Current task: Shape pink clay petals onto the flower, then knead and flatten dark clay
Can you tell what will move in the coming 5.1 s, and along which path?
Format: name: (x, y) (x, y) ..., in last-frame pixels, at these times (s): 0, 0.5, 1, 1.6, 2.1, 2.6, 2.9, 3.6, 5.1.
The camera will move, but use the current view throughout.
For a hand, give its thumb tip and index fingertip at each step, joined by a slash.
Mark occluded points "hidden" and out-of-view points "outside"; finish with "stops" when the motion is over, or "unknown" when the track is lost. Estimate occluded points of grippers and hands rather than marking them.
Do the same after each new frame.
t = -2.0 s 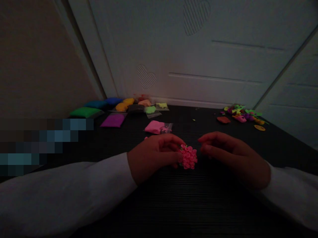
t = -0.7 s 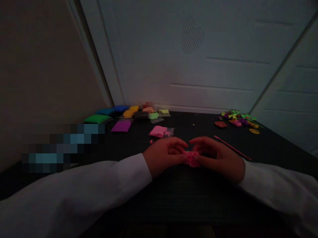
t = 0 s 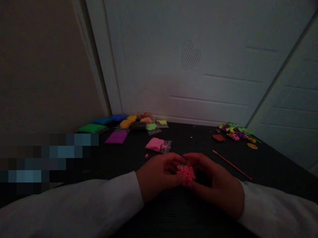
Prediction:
pink clay flower: (186, 174) (179, 169) (173, 141) (189, 151) stops
bag of pink clay: (158, 145) (158, 145) (158, 145) (162, 144) (165, 143) (159, 132) (147, 129) (155, 138) (170, 164)
left hand: (189, 180)/(187, 165) (181, 170)/(178, 160) (176, 141)/(173, 134) (191, 146)/(192, 132) (172, 155)/(174, 138) (166, 139)/(160, 112) (149, 119)/(144, 109) (164, 154)/(159, 119) (176, 162)/(174, 163)
right hand: (188, 186)/(183, 160) (216, 147)/(214, 137) (205, 162)/(201, 161) (209, 155)/(206, 154) (207, 152)/(203, 149) (186, 160)/(185, 160) (154, 171)/(146, 159) (168, 145)/(164, 141) (177, 172)/(172, 167)

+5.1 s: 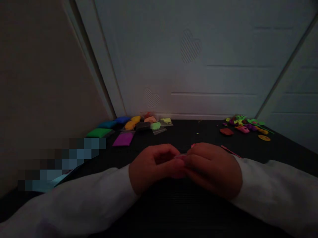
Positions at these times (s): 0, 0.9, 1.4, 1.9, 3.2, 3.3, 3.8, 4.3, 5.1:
bag of pink clay: (179, 165) (174, 176) (173, 177) (173, 179) (185, 150) stops
left hand: (185, 162)/(183, 163) (183, 181)/(188, 172) (182, 181)/(188, 173) (182, 175)/(187, 166) (174, 144)/(172, 145) (174, 145)/(172, 146) (177, 151)/(170, 152) (176, 149)/(176, 146) (178, 152)/(181, 148)
right hand: (187, 172)/(181, 167) (187, 180)/(179, 166) (187, 179)/(180, 170) (189, 174)/(183, 171) (187, 158)/(182, 149) (188, 157)/(183, 149) (187, 157)/(183, 149) (187, 157)/(184, 150) (183, 159)/(182, 153)

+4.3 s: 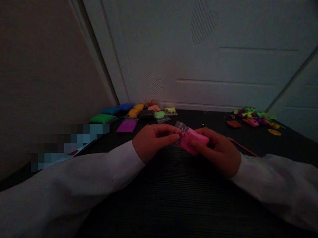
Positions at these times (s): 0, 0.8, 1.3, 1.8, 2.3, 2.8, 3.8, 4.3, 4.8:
bag of pink clay: (191, 139) (191, 140) (189, 141) (191, 149) (192, 147) (188, 174) (199, 182) (196, 171) (178, 124)
left hand: (181, 136)/(181, 134) (183, 139)/(187, 136) (181, 135)/(180, 134) (182, 140)/(181, 141) (184, 141)/(183, 141) (188, 150)/(175, 163) (189, 173)/(179, 186) (186, 164)/(176, 178) (174, 134)/(174, 131)
right hand: (192, 145)/(189, 138) (188, 147)/(187, 141) (188, 148)/(184, 143) (187, 148)/(183, 143) (189, 143)/(185, 142) (185, 179)/(187, 178) (196, 182)/(202, 186) (203, 177)/(213, 187) (206, 154)/(203, 148)

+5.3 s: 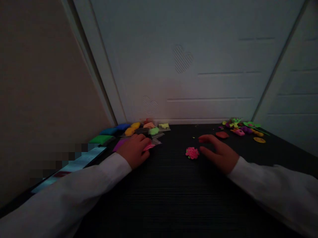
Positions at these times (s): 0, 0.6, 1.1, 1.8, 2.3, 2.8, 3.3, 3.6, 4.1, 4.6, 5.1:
bag of pink clay: (150, 145) (141, 142) stops
bag of dark clay: (142, 132) (142, 132) (142, 132) (147, 128) (150, 125) (174, 155) (184, 177) (184, 182) (181, 166) stops
left hand: (150, 150)/(151, 145) (135, 140)/(140, 131) (147, 132)/(148, 127) unknown
right hand: (202, 147)/(199, 140) (201, 151)/(198, 142) (208, 148)/(201, 141) (211, 148)/(204, 143) (208, 150)/(203, 146) (207, 149)/(203, 147) (187, 177)/(189, 180) (188, 180)/(191, 185) (188, 181)/(192, 184) (190, 187)/(194, 192) (190, 187)/(193, 193)

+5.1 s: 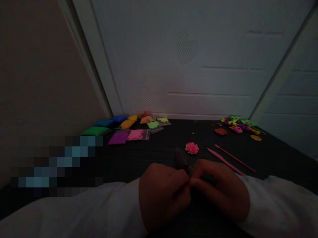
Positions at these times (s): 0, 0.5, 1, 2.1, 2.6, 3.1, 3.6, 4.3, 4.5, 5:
bag of dark clay: (182, 161) (182, 162) (184, 159) (183, 154) (185, 165) (189, 178) (186, 192) (187, 192) (186, 193) (184, 192)
left hand: (186, 185)/(184, 191) (184, 183)/(183, 193) (182, 180)/(182, 184) (188, 180)/(194, 174) (186, 178)/(195, 174) (186, 186)/(192, 162) (190, 199)/(186, 185) (185, 202)/(191, 186) (188, 196)/(193, 183) (185, 188)/(187, 183)
right hand: (192, 182)/(194, 187) (195, 185)/(196, 189) (197, 181)/(200, 187) (196, 187)/(197, 192) (197, 184)/(199, 188) (201, 174)/(205, 177) (199, 191)/(202, 197) (201, 185)/(202, 191) (200, 190)/(202, 198) (196, 191)/(199, 198)

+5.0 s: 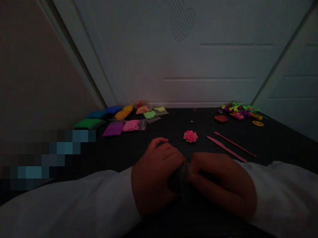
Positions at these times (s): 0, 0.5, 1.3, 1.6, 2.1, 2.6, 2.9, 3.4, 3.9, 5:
bag of dark clay: (181, 181) (180, 170) (170, 170) (179, 166) (179, 168) (176, 169) (175, 171) (184, 174) (192, 152) (190, 162)
left hand: (182, 177)/(185, 171) (182, 172)/(182, 163) (180, 162)/(170, 172) (180, 172)/(178, 162) (173, 162)/(180, 160) (178, 160)/(178, 160) (181, 161)/(173, 166) (182, 174)/(180, 164) (182, 159)/(184, 148) (183, 165)/(179, 165)
right hand: (193, 180)/(197, 186) (198, 175)/(200, 184) (197, 172)/(199, 179) (191, 166)/(190, 163) (191, 160)/(189, 159) (191, 168)/(187, 165) (192, 169)/(186, 165) (182, 192)/(176, 166) (188, 164)/(191, 155) (184, 174)/(187, 158)

